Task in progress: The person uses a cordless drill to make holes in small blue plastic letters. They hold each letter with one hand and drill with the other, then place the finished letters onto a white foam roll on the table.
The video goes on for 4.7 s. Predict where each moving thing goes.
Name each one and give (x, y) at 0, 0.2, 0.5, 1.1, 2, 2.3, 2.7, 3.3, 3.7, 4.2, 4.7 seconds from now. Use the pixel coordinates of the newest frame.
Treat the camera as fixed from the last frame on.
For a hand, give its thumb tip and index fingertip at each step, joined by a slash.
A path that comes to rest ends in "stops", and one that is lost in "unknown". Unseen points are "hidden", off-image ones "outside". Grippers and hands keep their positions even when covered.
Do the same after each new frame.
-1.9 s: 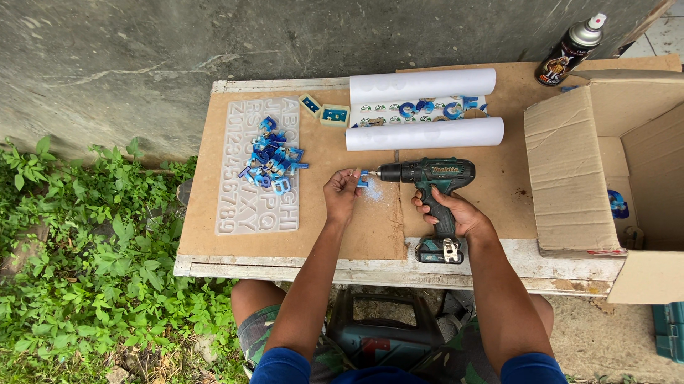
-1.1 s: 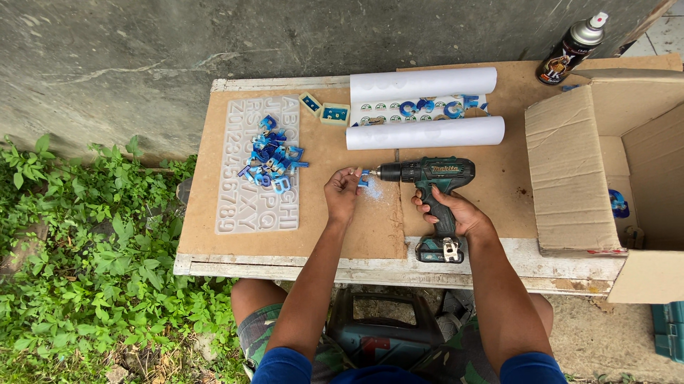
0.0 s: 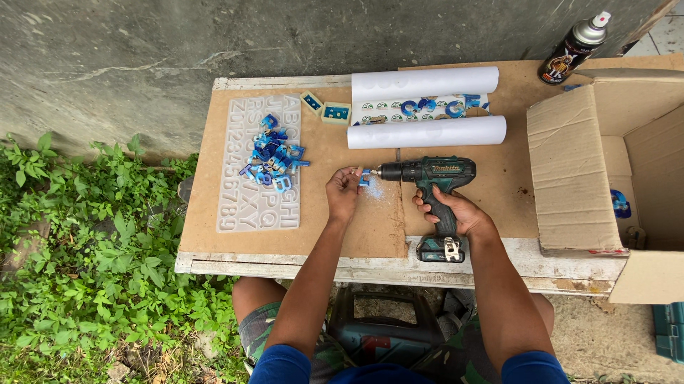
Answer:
light blue plastic letter H: (364, 178) (365, 179) (365, 178) (365, 178) (359, 176) (344, 172) (351, 164) (346, 165) (291, 182) hidden hidden
left hand: (360, 169)/(359, 169) (360, 169)/(359, 169) (361, 170)/(359, 170) (361, 170)/(358, 170) (354, 168)/(356, 167) (338, 167)/(344, 159) (339, 149)/(356, 148) (365, 162)/(352, 152) (306, 173)/(291, 170) (277, 152)/(266, 144) (319, 149)/(316, 136)

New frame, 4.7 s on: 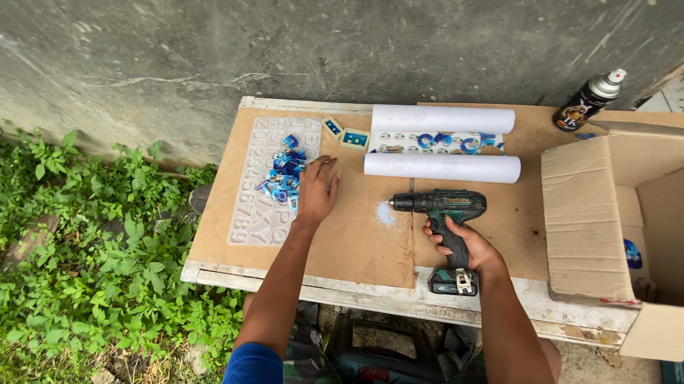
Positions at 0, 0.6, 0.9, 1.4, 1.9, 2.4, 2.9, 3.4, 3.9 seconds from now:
dark blue plastic letter D: hidden (390, 159) (389, 154) (389, 157) (396, 146) (377, 198) stops
left hand: (338, 173)/(337, 161) (393, 166)/(392, 154) (398, 165)/(384, 143) (387, 166)/(389, 151) (398, 146)/(397, 140) (373, 191)/(375, 191) (377, 193)/(382, 195) (377, 191)/(379, 192) (375, 193)/(378, 191)

